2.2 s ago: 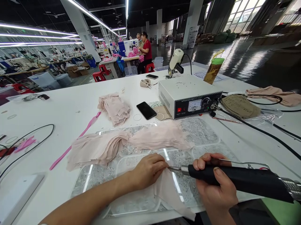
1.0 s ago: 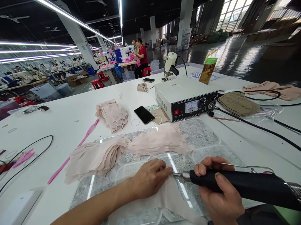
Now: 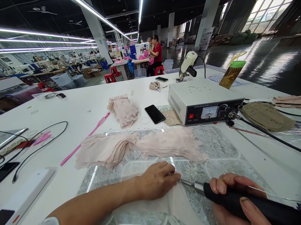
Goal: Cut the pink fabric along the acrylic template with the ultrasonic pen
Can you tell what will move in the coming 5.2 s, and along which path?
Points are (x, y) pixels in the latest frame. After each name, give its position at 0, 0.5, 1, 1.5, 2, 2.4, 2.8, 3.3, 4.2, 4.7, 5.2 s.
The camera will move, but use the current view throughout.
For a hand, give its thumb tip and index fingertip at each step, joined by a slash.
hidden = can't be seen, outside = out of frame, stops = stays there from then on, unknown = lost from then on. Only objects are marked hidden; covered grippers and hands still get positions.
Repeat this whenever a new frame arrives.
black ultrasonic cutting pen: (247, 203) (244, 196) (240, 193) (240, 192) (246, 194) (277, 217) outside outside (294, 217) stops
sheer pale pink fabric piece: (160, 204) (160, 203) (160, 203) (159, 203) (159, 204) (161, 204) (165, 204) (166, 202) (164, 201) stops
left hand: (177, 182)/(180, 178) (177, 182)/(180, 178) (177, 182)/(179, 179) (177, 182)/(179, 178) (177, 182)/(179, 178) (177, 182)/(181, 178) (176, 183)/(184, 180) (178, 183)/(184, 180) (181, 186)/(185, 184) (180, 190)/(186, 186) (179, 190)/(185, 186)
right hand: (243, 194)/(240, 185) (237, 189)/(241, 182) (233, 184)/(235, 180) (232, 184)/(233, 180) (234, 183)/(237, 180) (250, 197)/(248, 190) (258, 204)/(250, 194) (264, 204)/(257, 194) (241, 184)/(242, 180) (240, 183)/(242, 179) (250, 191)/(250, 183)

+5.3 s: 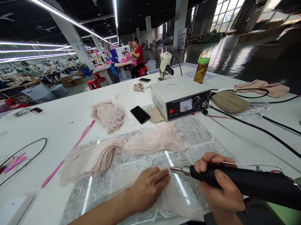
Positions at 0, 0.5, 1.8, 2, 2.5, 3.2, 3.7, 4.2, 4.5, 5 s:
black ultrasonic cutting pen: (240, 181) (237, 181) (247, 189) (246, 189) (251, 195) (256, 200) (254, 200) (246, 194) (245, 193) (253, 201)
left hand: (165, 182)/(170, 177) (165, 182)/(171, 177) (166, 184)/(171, 181) (166, 185)/(172, 181) (167, 185)/(169, 182) (169, 198)/(171, 187) (169, 200)/(175, 188) (169, 202)/(174, 189) (169, 202)/(174, 189) (164, 197)/(170, 183)
right hand: (216, 169)/(215, 163) (213, 170)/(211, 166) (220, 174)/(216, 170) (216, 174)/(213, 171) (226, 182)/(223, 178) (233, 188)/(227, 184) (232, 187)/(227, 184) (221, 182)/(219, 179) (217, 180)/(216, 178) (234, 187)/(229, 182)

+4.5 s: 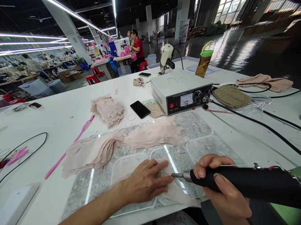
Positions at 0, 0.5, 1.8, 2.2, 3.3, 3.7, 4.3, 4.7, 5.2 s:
black ultrasonic cutting pen: (242, 181) (249, 189) (264, 195) (263, 195) (255, 188) (241, 175) (240, 174) (240, 173) (239, 172)
sheer pale pink fabric piece: (151, 185) (149, 183) (144, 185) stops
left hand: (168, 191)/(173, 180) (163, 186)/(169, 174) (172, 208)/(177, 194) (178, 215)/(183, 195) (179, 219)/(184, 200) (179, 220)/(182, 199) (180, 219)/(180, 199) stops
right hand: (214, 170)/(214, 169) (231, 176)/(226, 172) (232, 182)/(226, 176) (234, 182)/(228, 176) (228, 174)/(224, 167) (205, 164)/(204, 159) (205, 163)/(205, 159) (205, 162)/(204, 157) (204, 161)/(204, 156)

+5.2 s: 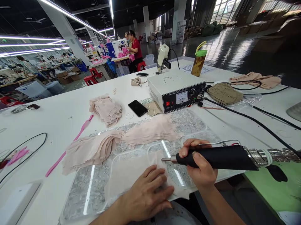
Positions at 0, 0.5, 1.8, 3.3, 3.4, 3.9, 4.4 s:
black ultrasonic cutting pen: (223, 158) (227, 164) (229, 170) (226, 165) (230, 168) (226, 168) (228, 176)
left hand: (173, 207)/(174, 190) (172, 208)/(173, 190) (166, 201)/(170, 191) (173, 202)/(177, 189) (173, 202)/(177, 189) (173, 204)/(176, 189) (173, 205)/(176, 190)
right hand: (194, 151)/(194, 147) (203, 157)/(201, 153) (204, 163)/(202, 157) (200, 159)/(198, 152) (204, 161)/(202, 154) (201, 162)/(199, 155) (210, 171)/(207, 165)

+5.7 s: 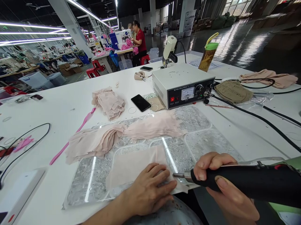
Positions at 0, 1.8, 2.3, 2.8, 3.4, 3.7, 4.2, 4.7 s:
black ultrasonic cutting pen: (242, 181) hidden hidden (235, 165) (238, 173) (248, 179) (242, 172) (248, 170)
sheer pale pink fabric piece: (140, 171) (119, 173) (96, 172) stops
sheer pale pink fabric piece: hidden (146, 132) (153, 127) (151, 131) (146, 161) (150, 178) stops
left hand: (175, 199)/(178, 184) (133, 150)/(138, 147) (151, 133)/(151, 128) (150, 132)/(151, 135) (160, 171)/(162, 158) (157, 189)/(163, 179) (155, 181)/(159, 174) (155, 182)/(160, 176)

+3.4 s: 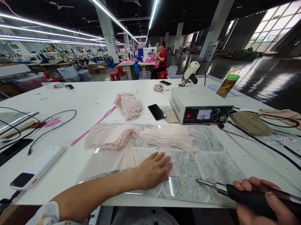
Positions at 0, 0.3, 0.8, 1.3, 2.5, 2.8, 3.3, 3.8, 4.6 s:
black ultrasonic cutting pen: (252, 199) (261, 206) (256, 197) (263, 196) (264, 202) (259, 201) (255, 198) (256, 197) (249, 186)
sheer pale pink fabric piece: (158, 164) (162, 179) (162, 180) (163, 181) (164, 178) stops
left hand: (168, 178)/(172, 166) (166, 192)/(171, 185) (164, 185)/(168, 180) (164, 185)/(168, 182) (178, 173)/(184, 172) (178, 174)/(182, 173) stops
right hand: (265, 194)/(265, 188) (272, 203)/(271, 192) (246, 185)/(258, 182) (235, 176)/(248, 173) (262, 197)/(273, 189) (262, 196)/(273, 189) (258, 192)/(266, 188) (256, 191)/(263, 187) (245, 181)/(254, 178)

